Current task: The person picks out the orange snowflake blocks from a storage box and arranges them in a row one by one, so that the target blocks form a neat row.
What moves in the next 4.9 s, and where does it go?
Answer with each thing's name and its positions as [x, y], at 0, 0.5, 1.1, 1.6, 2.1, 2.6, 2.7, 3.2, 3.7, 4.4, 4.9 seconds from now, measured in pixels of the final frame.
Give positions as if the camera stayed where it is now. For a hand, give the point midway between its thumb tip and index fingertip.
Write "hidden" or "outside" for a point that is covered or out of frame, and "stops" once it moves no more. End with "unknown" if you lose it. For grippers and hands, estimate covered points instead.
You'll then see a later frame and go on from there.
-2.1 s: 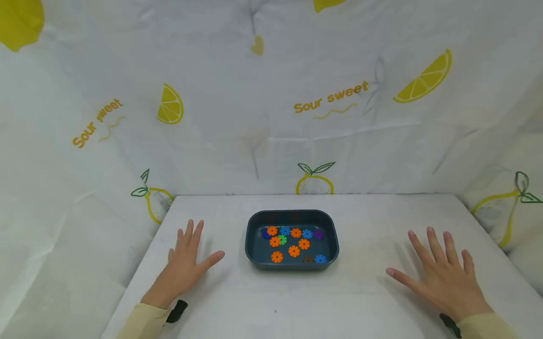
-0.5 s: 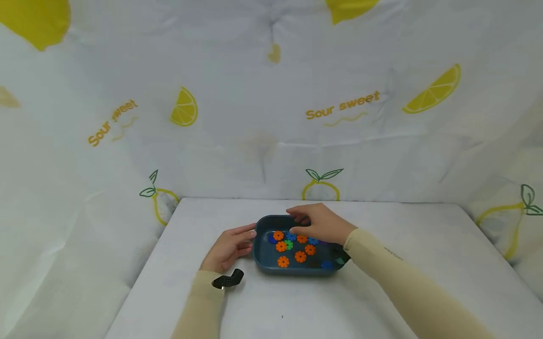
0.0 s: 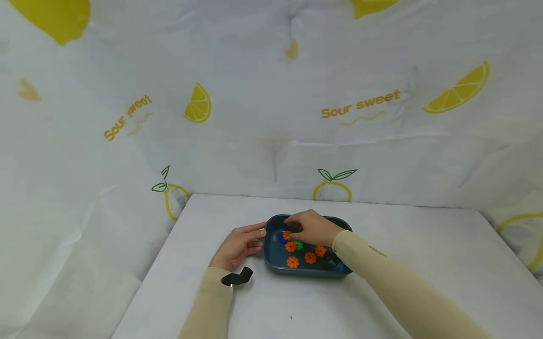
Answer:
orange snowflake block: [287, 235] [287, 235] [286, 235] [284, 234] [309, 224] [368, 234] [372, 239] [374, 249] stops
right hand: [291, 232] [292, 236] [289, 236] [287, 235] [315, 226] [376, 236] [380, 240] [384, 250] stops

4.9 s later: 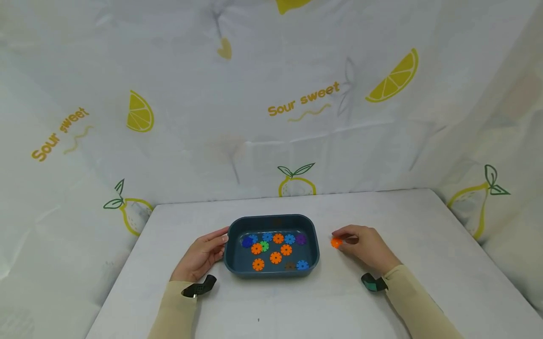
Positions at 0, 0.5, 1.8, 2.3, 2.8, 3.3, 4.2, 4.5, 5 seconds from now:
orange snowflake block: [256, 249] [256, 249] [256, 249] [255, 248] [254, 248] [255, 248] [253, 246] [254, 242] [259, 234]
right hand: [342, 242] [342, 233] [259, 246] [258, 250] [259, 251] [260, 251] [260, 249] [260, 246] [265, 237]

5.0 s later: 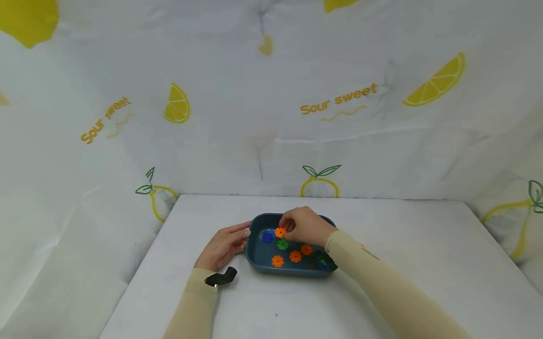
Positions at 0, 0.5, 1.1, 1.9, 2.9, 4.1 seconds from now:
orange snowflake block: [281, 233] [308, 223] [356, 233] [373, 244] stops
right hand: [288, 236] [315, 228] [364, 236] [381, 248] stops

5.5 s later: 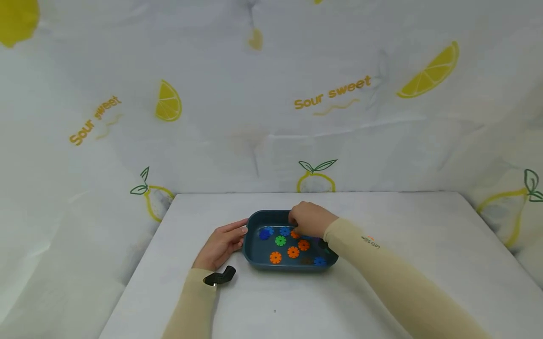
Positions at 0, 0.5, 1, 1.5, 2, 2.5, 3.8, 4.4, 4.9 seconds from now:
orange snowflake block: [295, 234] [294, 235] [292, 236] [290, 236] [288, 227] [321, 221] [385, 235] [385, 238] [384, 240]
right hand: [299, 231] [299, 236] [298, 236] [296, 242] [291, 231] [327, 225] [389, 239] [389, 243] [389, 245]

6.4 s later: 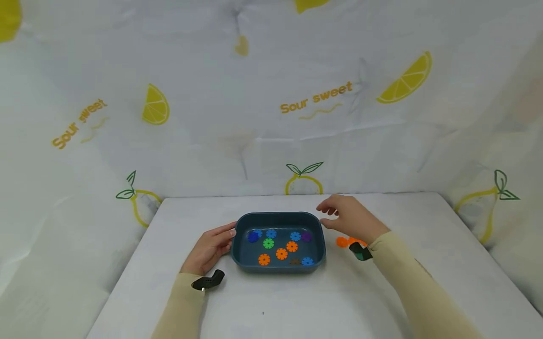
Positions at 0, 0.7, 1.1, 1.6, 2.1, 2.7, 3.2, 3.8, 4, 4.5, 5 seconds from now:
orange snowflake block: [292, 247] [292, 247] hidden hidden hidden hidden hidden [279, 232] [288, 225] [332, 221] [367, 230]
right hand: [326, 219] [293, 247] [292, 248] [292, 245] [289, 243] [290, 248] [289, 246] [283, 236] [292, 227] [337, 223] [372, 232]

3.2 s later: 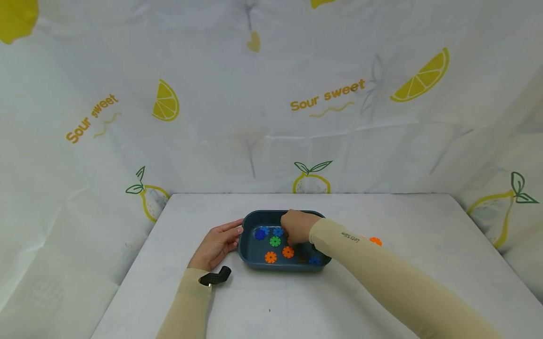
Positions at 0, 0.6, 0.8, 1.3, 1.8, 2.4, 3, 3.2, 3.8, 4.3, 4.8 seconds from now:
orange snowflake block: hidden [287, 231] [296, 224] [341, 221] [376, 231] [390, 239] stops
right hand: [296, 245] [290, 235] [300, 226] [346, 223] [381, 233] [394, 242] stops

